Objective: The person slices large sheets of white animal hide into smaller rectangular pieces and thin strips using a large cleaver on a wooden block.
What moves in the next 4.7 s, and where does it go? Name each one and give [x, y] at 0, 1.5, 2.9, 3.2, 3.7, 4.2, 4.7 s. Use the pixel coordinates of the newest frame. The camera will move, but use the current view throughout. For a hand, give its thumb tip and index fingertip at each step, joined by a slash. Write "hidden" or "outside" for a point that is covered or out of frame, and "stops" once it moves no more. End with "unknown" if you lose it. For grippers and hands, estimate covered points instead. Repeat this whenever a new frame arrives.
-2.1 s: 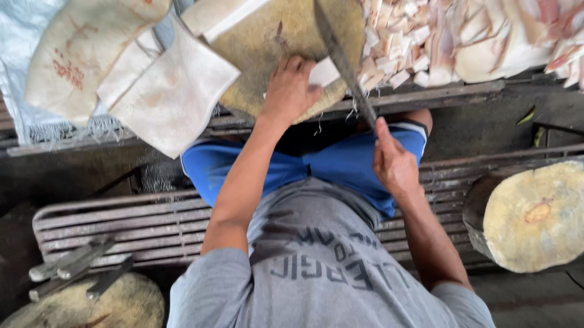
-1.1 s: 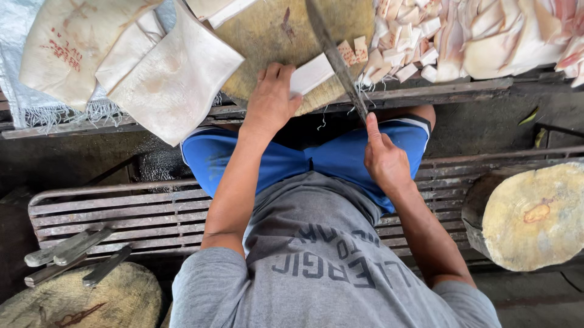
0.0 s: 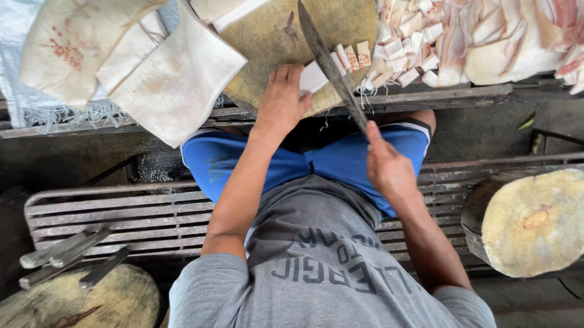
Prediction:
large cleaver: [330, 68] [324, 96] [407, 49] [358, 55] [373, 56] [363, 60] [365, 60]
white hide strip: [312, 77] [339, 65] hidden hidden hidden hidden hidden
white hide strip: [212, 6] outside [337, 62] [327, 70] [321, 71] [315, 72] [312, 72]
left hand: [307, 95]/[301, 65] [249, 34]/[250, 18] [334, 83]/[323, 50] [307, 97]/[299, 69] [306, 94]/[300, 73] [308, 94]/[299, 67] [307, 91]/[299, 66]
right hand: [371, 150]/[372, 120] [380, 160]/[376, 134] [414, 129]/[430, 102] [388, 138]/[391, 108] [389, 137]/[397, 111] [382, 140]/[390, 114] [378, 142]/[387, 119]

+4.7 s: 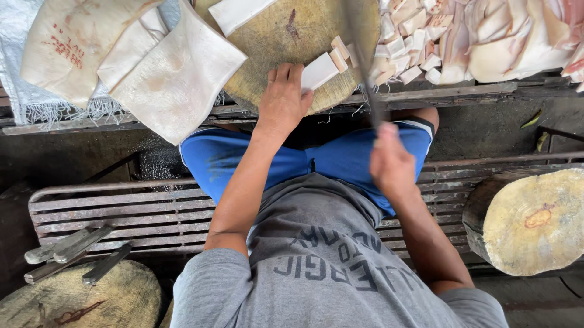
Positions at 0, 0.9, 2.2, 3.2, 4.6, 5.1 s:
large cleaver: [365, 64] [409, 74] [334, 80] [427, 60] [333, 69] [324, 74]
white hide strip: [312, 76] [311, 76] [339, 57] hidden hidden hidden
white hide strip: [240, 11] [240, 11] outside [327, 72] [312, 85] [311, 85]
left hand: [308, 94]/[299, 69] [306, 96]/[296, 73] [244, 27]/outside [306, 102]/[300, 67] [296, 109]/[293, 79] [295, 110]/[295, 92]
right hand: [378, 145]/[387, 122] [404, 155]/[428, 134] [381, 139]/[385, 115] [419, 132]/[446, 109] [372, 144]/[375, 115] [370, 148]/[370, 120]

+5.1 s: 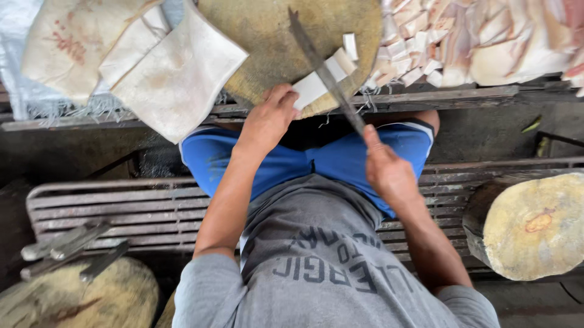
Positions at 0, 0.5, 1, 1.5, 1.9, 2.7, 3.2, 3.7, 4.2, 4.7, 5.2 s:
large cleaver: [326, 75] [322, 73] [314, 79] [310, 81] [326, 103] outside outside outside outside [319, 31] [300, 40]
white hide strip: [312, 86] [315, 84] [317, 81] [320, 77] [333, 64] hidden hidden hidden hidden hidden hidden
large white hide sheet: [181, 77] [181, 77] [181, 77] [181, 77] [181, 77] [181, 77] [169, 64] [163, 73] outside [271, 20] [265, 25]
left hand: [296, 110]/[296, 93] [304, 109]/[301, 92] [305, 108]/[301, 93] [305, 110]/[296, 99] [306, 131]/[303, 129] [299, 84]/[289, 82] [262, 61]/[254, 29] [220, 50]/[198, 15] [314, 0]/outside [252, 64]/[191, 54] [257, 62]/[230, 35]
right hand: [372, 149]/[371, 121] [367, 151]/[366, 123] [365, 159]/[361, 130] [363, 159]/[359, 133] [386, 171]/[387, 144] [399, 37]/[410, 1] [372, 41]/[383, 10] [375, 37]/[382, 15] [388, 57]/[395, 35] [358, 116]/[365, 88] [344, 121]/[344, 91]

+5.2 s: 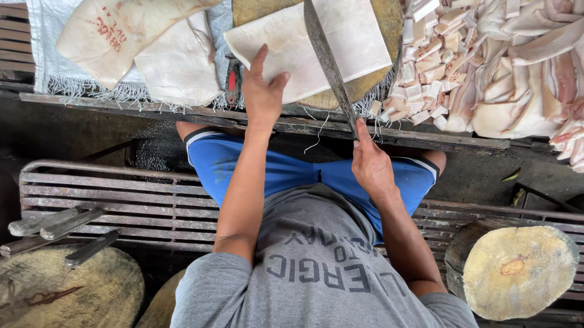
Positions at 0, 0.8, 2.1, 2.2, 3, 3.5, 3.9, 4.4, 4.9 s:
large cleaver: [330, 66] [338, 73] [324, 51] [325, 75] [375, 69] [341, 65] [342, 72] [347, 71] [398, 80]
large white hide sheet: [306, 47] [301, 47] [269, 70] [263, 95] [306, 57] [298, 62] [303, 64] [304, 75] [308, 80]
left hand: [286, 77]/[265, 48] [272, 80]/[250, 57] [262, 110]/[242, 80] [253, 110]/[233, 81] [303, 88]/[280, 54] [303, 84]/[271, 57] [303, 84]/[273, 58] [307, 101]/[279, 78] [304, 107]/[277, 80]
right hand: [356, 145]/[362, 118] [374, 155]/[378, 130] [358, 144]/[360, 114] [360, 149]/[363, 120] [382, 141]/[395, 112] [367, 152]/[376, 121] [365, 156]/[374, 123] [364, 152]/[374, 124] [395, 155]/[422, 128]

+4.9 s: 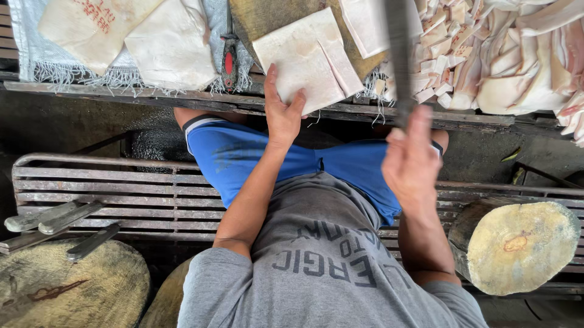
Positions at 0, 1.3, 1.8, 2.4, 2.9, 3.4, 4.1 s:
large cleaver: [400, 59] [342, 52] [321, 50] [312, 41] [326, 49] [316, 56] [464, 61]
large white hide sheet: [306, 62] [284, 57] [283, 58] [280, 54] [284, 61] [280, 62] [280, 69]
left hand: [302, 92]/[273, 64] [266, 63]/[242, 54] [264, 54]/[247, 41] [268, 59]/[251, 43] [268, 54]/[258, 51] [259, 54]/[252, 52] [256, 62]/[250, 64]
right hand: [397, 139]/[426, 109] [362, 133]/[373, 102] [355, 121]/[360, 88] [344, 128]/[345, 95] [341, 103]/[349, 70] [357, 130]/[358, 100] [395, 137]/[418, 119]

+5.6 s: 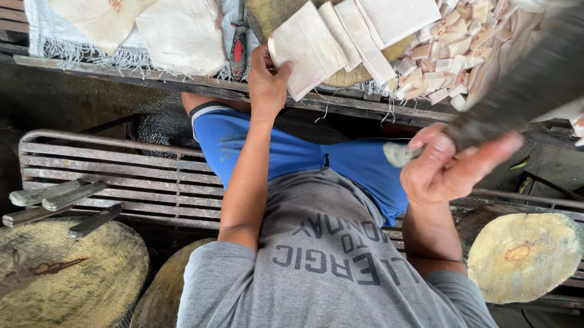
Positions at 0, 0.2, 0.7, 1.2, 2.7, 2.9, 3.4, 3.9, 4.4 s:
large cleaver: [525, 87] [332, 43] [330, 44] [327, 51] [335, 38] [336, 42] [438, 52] [440, 54] [411, 51]
large white hide sheet: [305, 49] [303, 54] [288, 55] [287, 72] [314, 40] [319, 55] [321, 16] [329, 22] [314, 50]
rectangular white hide piece: [400, 16] [400, 16] [400, 16] [400, 16] [400, 16] [400, 16] [400, 16] outside outside
long thin hide strip: [367, 44] [367, 44] [367, 44] [367, 44] [367, 44] [367, 44] [440, 37] [471, 38] outside
left hand: [290, 63]/[272, 47] [294, 61]/[279, 41] [278, 54]/[279, 46] [277, 62]/[278, 51] [298, 47]/[271, 18] [315, 54]/[301, 31] [335, 51]/[378, 45] [345, 58]/[358, 44] [347, 43]/outside
right hand: [438, 137]/[493, 132] [361, 124]/[363, 91] [350, 105]/[356, 67] [356, 129]/[358, 95] [362, 127]/[363, 95] [359, 110]/[364, 76] [413, 117]/[444, 84] [410, 125]/[437, 99] [393, 114]/[415, 84]

